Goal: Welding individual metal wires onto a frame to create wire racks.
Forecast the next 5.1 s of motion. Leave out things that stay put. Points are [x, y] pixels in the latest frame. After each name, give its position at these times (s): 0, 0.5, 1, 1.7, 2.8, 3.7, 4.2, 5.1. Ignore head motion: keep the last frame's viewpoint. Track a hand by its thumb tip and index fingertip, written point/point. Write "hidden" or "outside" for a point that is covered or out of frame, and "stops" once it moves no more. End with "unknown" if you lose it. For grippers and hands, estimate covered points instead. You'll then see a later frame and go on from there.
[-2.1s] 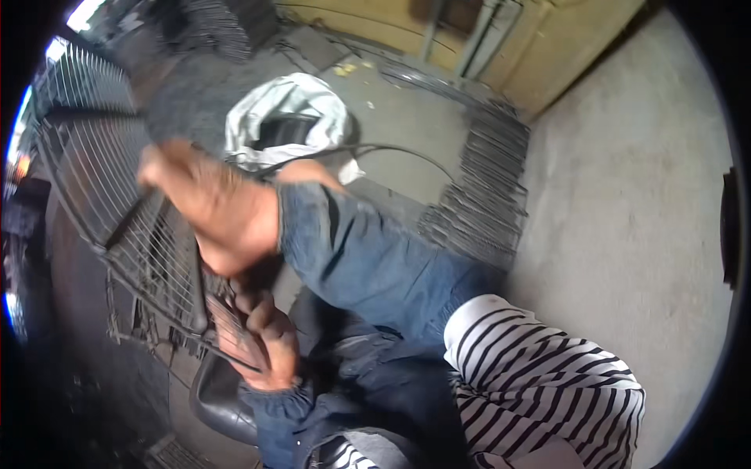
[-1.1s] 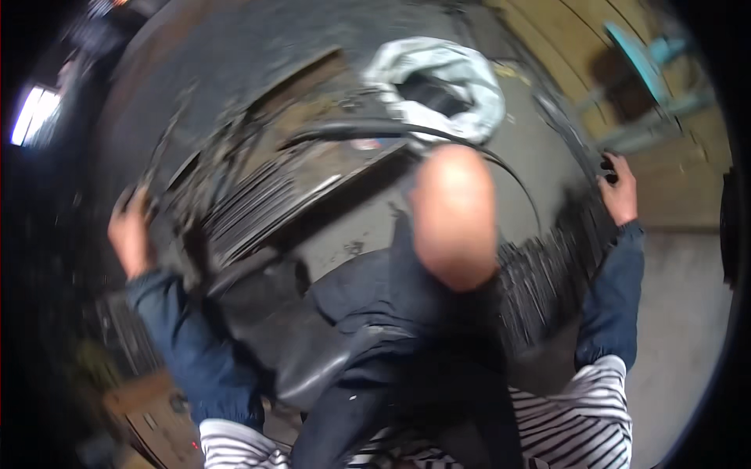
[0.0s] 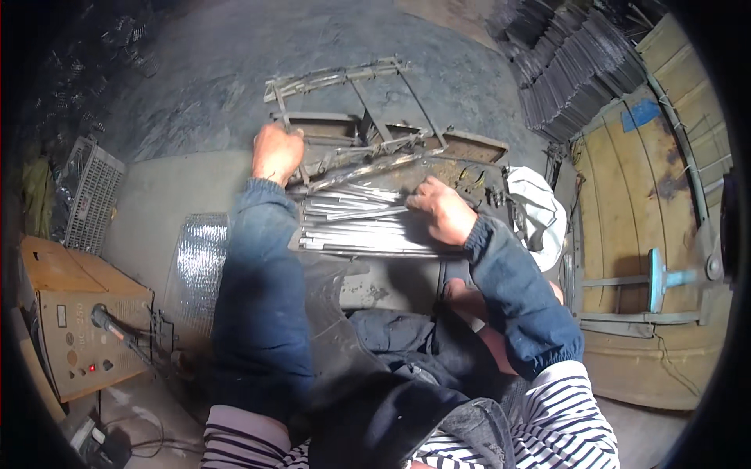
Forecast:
thin metal bar: [381, 212] [440, 93] [429, 97] stops
thin metal bar: hidden hidden hidden [357, 218] [398, 99] stops
thin metal bar: hidden hidden hidden hidden hidden [362, 201] [394, 167] [357, 107]
right hand: [430, 219]/[408, 202] [456, 113]/[446, 102] [433, 104]/[430, 95] [411, 213]/[396, 201] [398, 115]/[396, 103] [403, 212]/[395, 205] [436, 190]/[416, 162] [360, 137]/[359, 133]

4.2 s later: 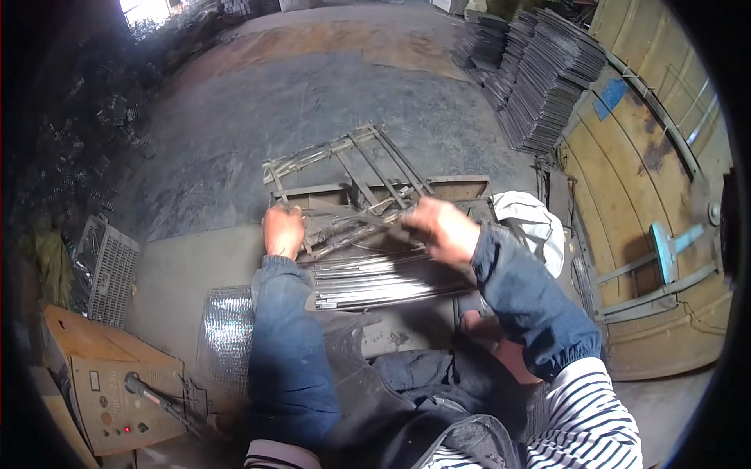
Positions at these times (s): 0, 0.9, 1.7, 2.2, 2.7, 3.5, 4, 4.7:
wire mesh panel: [228, 331] [228, 331] [228, 331] [228, 331] hidden hidden hidden [250, 339]
metal welding jig frame: [346, 190] [347, 191] [347, 193] [353, 192] [338, 193] [330, 198] [345, 191] [351, 199]
thin metal bar: [387, 227] [348, 178] [351, 183] [351, 183] [351, 183] [351, 183] [351, 183] hidden
thin metal bar: hidden hidden hidden [366, 281] [402, 232] [326, 201] [328, 195] hidden
left hand: [300, 206]/[298, 213] [298, 216]/[293, 218] [299, 210]/[294, 214] [302, 212]/[296, 215] [303, 205]/[297, 208] [303, 207]/[297, 212] [304, 208]/[299, 212] [257, 385]/[251, 378]
right hand: [427, 240]/[405, 220] [356, 205]/[354, 201] [388, 291]/[380, 283] [398, 285]/[389, 276] [380, 210]/[366, 199] [305, 180]/[309, 167] [317, 203]/[314, 183] [448, 238]/[445, 214]

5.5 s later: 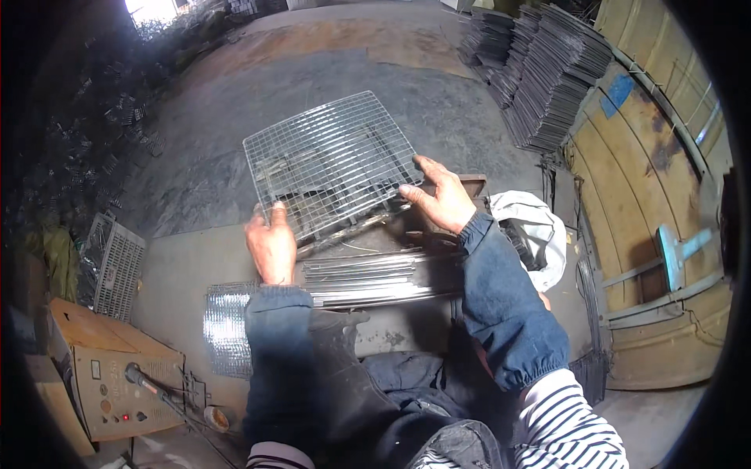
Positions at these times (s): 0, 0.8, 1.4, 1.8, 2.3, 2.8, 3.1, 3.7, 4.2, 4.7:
wire mesh panel: [332, 164] [339, 186] [345, 186] [353, 181] [363, 194] stops
metal welding jig frame: [340, 188] [340, 188] [333, 202] [334, 196] [334, 203] [333, 201] [332, 199] stops
welding torch: [465, 256] [465, 256] [514, 246] [541, 252] [496, 256] [493, 250] [499, 254] [491, 258] [474, 253] [477, 258]
left hand: [279, 205]/[267, 205] [279, 216]/[254, 209] [379, 223]/[372, 192] [378, 211]/[373, 181] [369, 208]/[369, 185] [371, 210]/[370, 184] [367, 216]/[370, 186] [361, 212]/[362, 185] [357, 212]/[358, 184] [358, 219]/[354, 195]
right hand: [403, 191]/[419, 157] [443, 224]/[446, 195] [505, 265]/[501, 248] [516, 280]/[519, 245] [472, 268]/[474, 248] [464, 258]/[467, 240] [464, 257]/[464, 242] [463, 267]/[465, 245] [444, 261]/[444, 245] [443, 261]/[442, 246]

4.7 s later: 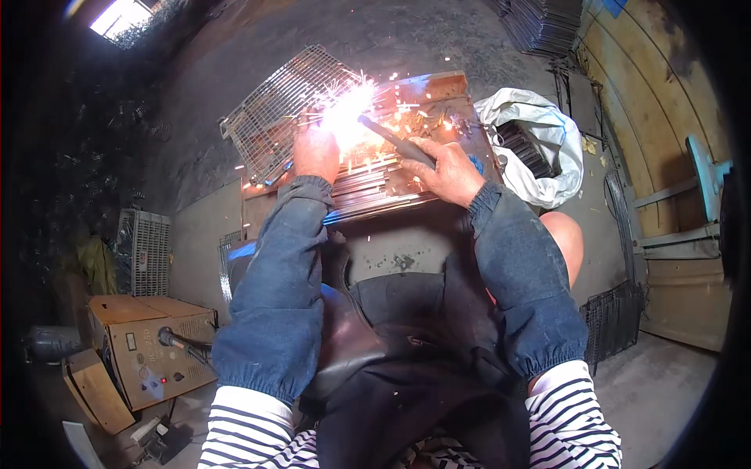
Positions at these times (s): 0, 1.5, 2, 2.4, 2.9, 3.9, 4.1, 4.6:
welding torch: [399, 143] [376, 166] [371, 163] [353, 176] [357, 185] [370, 157] [377, 163] [375, 156]
left hand: [324, 140]/[318, 117] [306, 152]/[296, 130] [309, 157]/[295, 128] [281, 169]/[273, 149] [289, 169]/[284, 152] [280, 171]/[271, 149] [286, 170]/[273, 151] [280, 172]/[271, 148]
right hand: [407, 164]/[407, 149] [384, 186]/[383, 163] [391, 187]/[390, 160] [376, 200]/[372, 175] [366, 205]/[360, 183] [390, 184]/[393, 159] [387, 185]/[389, 170] [393, 181]/[395, 156]

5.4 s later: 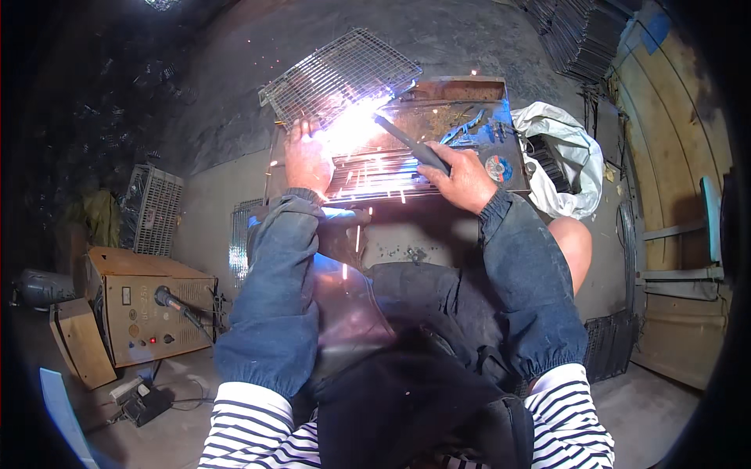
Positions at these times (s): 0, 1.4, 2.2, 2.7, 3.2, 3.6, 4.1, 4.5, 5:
wire mesh panel: [338, 83] [358, 74] [355, 71] stops
metal welding jig frame: [340, 93] [384, 71] [375, 64] [371, 66] stops
welding torch: [413, 144] [447, 128] [437, 126] [430, 124] [435, 130] [433, 124] [432, 126] [412, 135] [413, 141]
left hand: [318, 139]/[311, 116] [388, 109]/[390, 83] [359, 114]/[353, 87] unknown
right hand: [424, 169]/[429, 145] [458, 159]/[465, 138] [451, 157]/[458, 135] [440, 150]/[449, 130] [440, 149]/[445, 131] [441, 151]/[450, 132] [439, 149]/[444, 130] [429, 165]/[435, 141] [423, 168]/[425, 144]

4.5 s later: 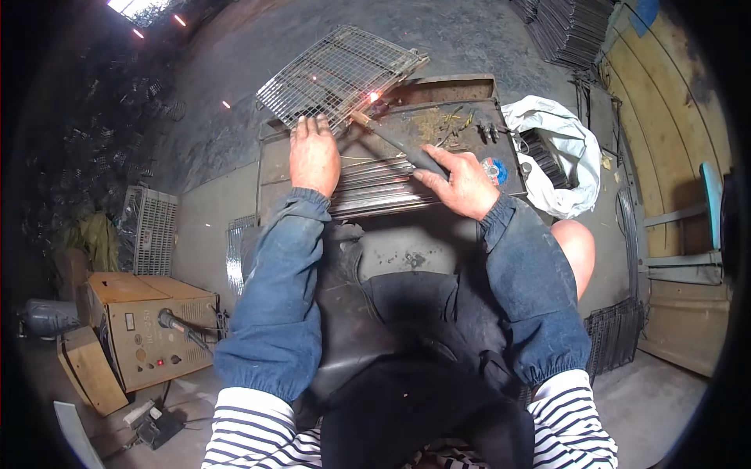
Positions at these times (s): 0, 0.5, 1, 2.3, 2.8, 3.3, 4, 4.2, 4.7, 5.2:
wire mesh panel: [336, 79] [336, 77] [337, 78] [326, 84] [321, 82] [326, 94] [299, 67] [307, 57] [452, 139] [523, 151]
metal welding jig frame: [340, 88] [342, 87] [344, 88] [338, 94] [334, 93] [316, 97] [295, 110] stops
welding torch: [401, 145] [402, 152] [403, 152] [444, 128] [443, 130] [448, 157] [434, 129] [445, 145] hidden hidden
left hand: [322, 139]/[317, 115] [329, 146]/[324, 127] [330, 140]/[319, 116] [371, 133]/[365, 98] [374, 125]/[362, 99] [288, 74]/[273, 69] [226, 106]/[231, 103] [242, 111]/[252, 108] [362, 207]/[373, 211] [403, 222]/[422, 231]
right hand: [420, 176]/[425, 149] [414, 179]/[415, 154] [414, 175]/[417, 159] [454, 157]/[462, 136] [450, 158]/[456, 147] [469, 181]/[469, 155] [453, 153]/[459, 133] [466, 154]/[468, 125] [449, 85]/[454, 42] [493, 179]/[563, 90]

